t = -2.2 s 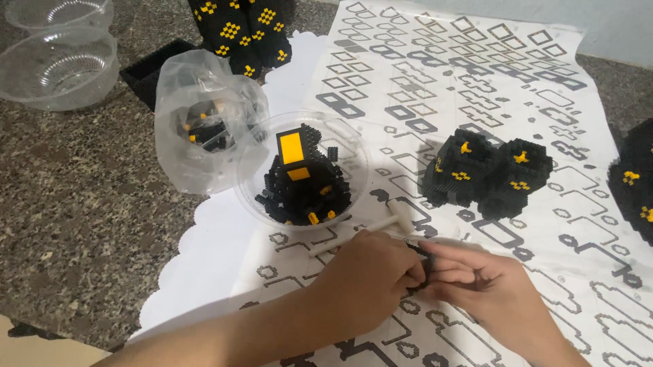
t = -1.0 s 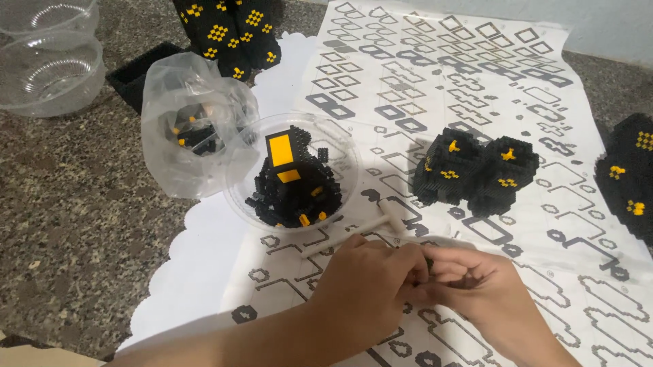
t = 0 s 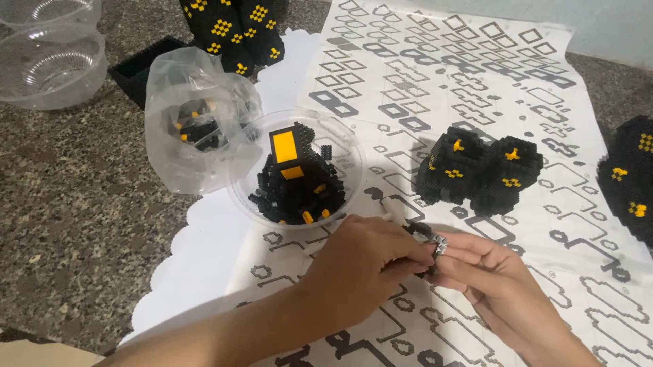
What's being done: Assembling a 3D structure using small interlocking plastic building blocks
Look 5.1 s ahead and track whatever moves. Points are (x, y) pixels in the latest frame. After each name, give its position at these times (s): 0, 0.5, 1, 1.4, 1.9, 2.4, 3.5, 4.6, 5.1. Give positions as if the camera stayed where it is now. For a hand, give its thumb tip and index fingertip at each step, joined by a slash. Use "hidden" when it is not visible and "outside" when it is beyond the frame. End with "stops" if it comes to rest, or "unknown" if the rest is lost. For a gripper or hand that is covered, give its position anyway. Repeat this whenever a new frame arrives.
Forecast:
black square block frame: (428, 246) (427, 246) (427, 246) (425, 245) (437, 227) (441, 229) (442, 233) (436, 236) (432, 239)
left hand: (425, 262)/(433, 260) (425, 263)/(430, 268) (425, 263)/(429, 270) (413, 261)/(427, 272) (416, 237)/(413, 205) (414, 238)/(422, 221) (413, 241)/(422, 219) (428, 259)/(427, 232) (425, 252)/(423, 211)
right hand: (444, 263)/(429, 238) (444, 260)/(430, 239) (445, 261)/(431, 237) (441, 263)/(427, 236) (453, 253)/(448, 221) (450, 258)/(440, 232) (448, 259)/(438, 239) (440, 263)/(433, 242) (439, 265)/(440, 236)

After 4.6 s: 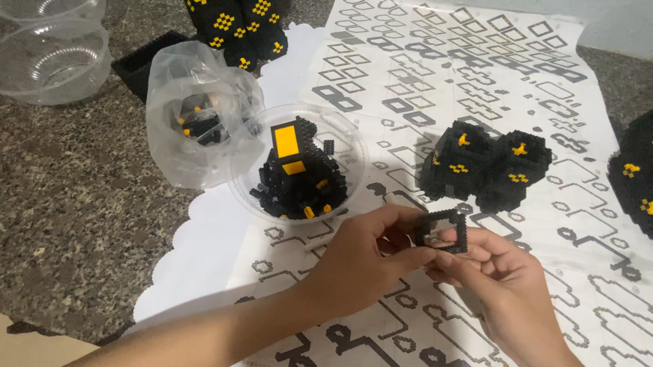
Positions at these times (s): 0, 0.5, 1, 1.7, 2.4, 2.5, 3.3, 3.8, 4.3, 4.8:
black square block frame: (442, 231) (438, 234) (432, 259) (432, 257) (424, 261) (425, 260) (423, 261) (427, 257) (432, 250) (430, 250)
small white plastic mallet: hidden hidden (400, 217) (458, 264) (443, 260) (433, 263) (428, 231) (424, 205) (429, 221) (428, 222)
left hand: (433, 254)/(433, 226) (429, 247)/(428, 206) (365, 241)/(391, 206) (436, 277)/(455, 266) (422, 264)/(438, 256) (418, 270)/(432, 264) (414, 239)/(428, 226) (375, 242)/(425, 204) (411, 235)/(418, 223) (394, 242)/(413, 229)
right hand: (446, 259)/(439, 237) (444, 260)/(445, 231) (443, 290)/(436, 231) (444, 289)/(433, 234) (445, 280)/(438, 244) (446, 281)/(437, 241) (447, 278)/(437, 242) (444, 279)/(440, 226) (447, 271)/(440, 231) (451, 263)/(439, 230)

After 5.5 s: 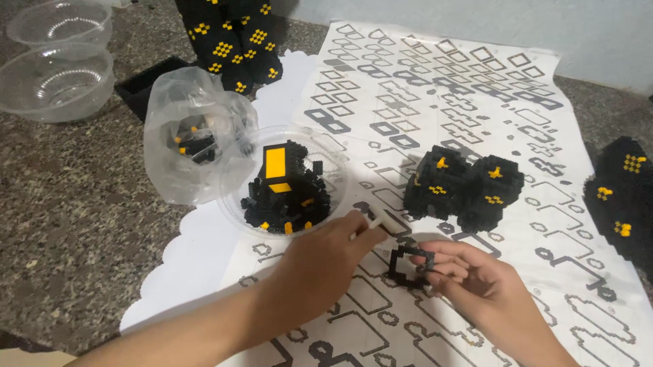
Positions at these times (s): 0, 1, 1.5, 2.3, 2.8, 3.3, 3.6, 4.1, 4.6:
black square block frame: (411, 266) (412, 281) (413, 268) (410, 265) (406, 268) (405, 269) (403, 272) (403, 272) (397, 270)
small white plastic mallet: (377, 222) (353, 242) stops
black block assembly with yellow panel: (276, 164) (276, 164) (276, 164) (276, 164) (276, 164) (266, 160) (264, 155) (259, 154) (253, 152)
left hand: (336, 254)/(383, 234) (393, 259)/(409, 257) (337, 185)/(343, 189) (328, 193)/(327, 205) (323, 193)/(324, 205) (286, 220)/(300, 212) (300, 205)/(327, 188) (318, 153)/(306, 171) (275, 191)/(295, 199)

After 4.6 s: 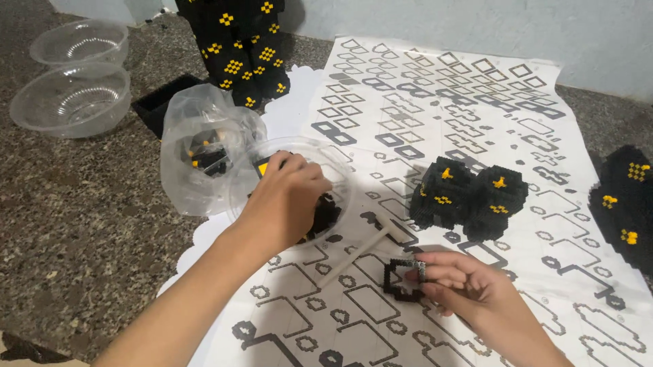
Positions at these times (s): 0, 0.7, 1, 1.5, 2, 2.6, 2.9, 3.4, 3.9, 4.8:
black block assembly with yellow panel: (263, 166) (287, 165) stops
left hand: (283, 203)/(303, 210) (289, 203)/(301, 205) (272, 222)/(302, 204) (279, 214)/(302, 210) (257, 207)/(308, 206) (293, 210)/(316, 195) (277, 211)/(315, 209) (305, 208)/(323, 199) (294, 231)/(322, 224) (302, 203)/(317, 191)

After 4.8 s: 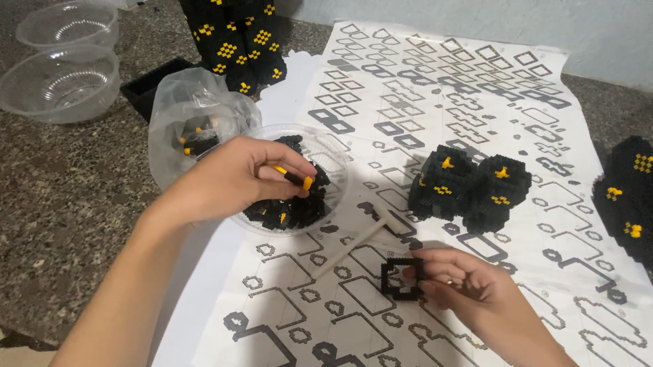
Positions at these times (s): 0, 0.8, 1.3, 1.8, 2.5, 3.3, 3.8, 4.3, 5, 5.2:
black square block frame: (402, 278) (402, 278) (401, 278) (402, 278) (402, 278) (402, 277) (401, 279) (409, 285) (441, 288) (447, 282)
black block assembly with yellow panel: (288, 145) (280, 161) (287, 161) (291, 161) (293, 163) (294, 163) (284, 164) stops
small yellow brick: (307, 183) (302, 203) stops
left hand: (297, 191)/(313, 178) (274, 160)/(278, 156) (244, 203)/(278, 194) (232, 199)/(272, 198) (241, 196)/(269, 190) (249, 199)/(272, 195) (297, 182)/(316, 178) (416, 238)/(425, 234) (418, 267)/(427, 252) (421, 273)/(424, 264)
right hand: (429, 284)/(413, 255) (430, 283)/(411, 254) (430, 283)/(413, 255) (428, 284)/(413, 254) (428, 284)/(412, 256) (429, 284)/(412, 254) (429, 285)/(413, 254) (433, 283)/(419, 254) (458, 276)/(436, 259) (457, 269)/(438, 254)

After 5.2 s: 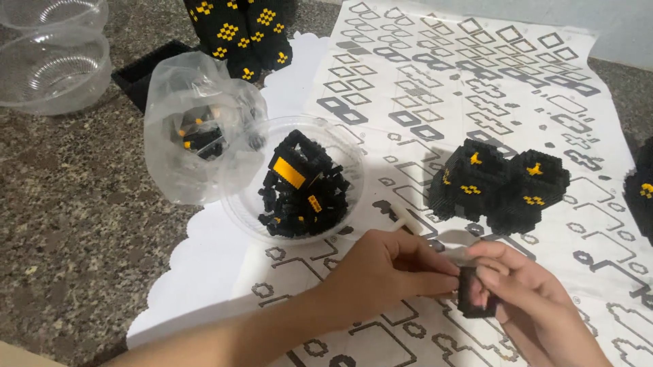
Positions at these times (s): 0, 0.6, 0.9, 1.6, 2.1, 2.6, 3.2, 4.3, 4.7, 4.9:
black square block frame: (476, 292) (476, 280) (477, 284) (468, 287) stops
left hand: (453, 285)/(455, 273) (451, 269)/(453, 258) (449, 269)/(454, 260) (450, 272)/(452, 266) (448, 270)/(451, 262) (448, 274)/(448, 266) (442, 268)/(450, 266) (447, 275)/(450, 267) stops
right hand: (485, 274)/(462, 257) (476, 281)/(476, 252) (475, 281)/(473, 251) (469, 282)/(457, 257) (472, 280)/(463, 263) (469, 279)/(460, 266) stops

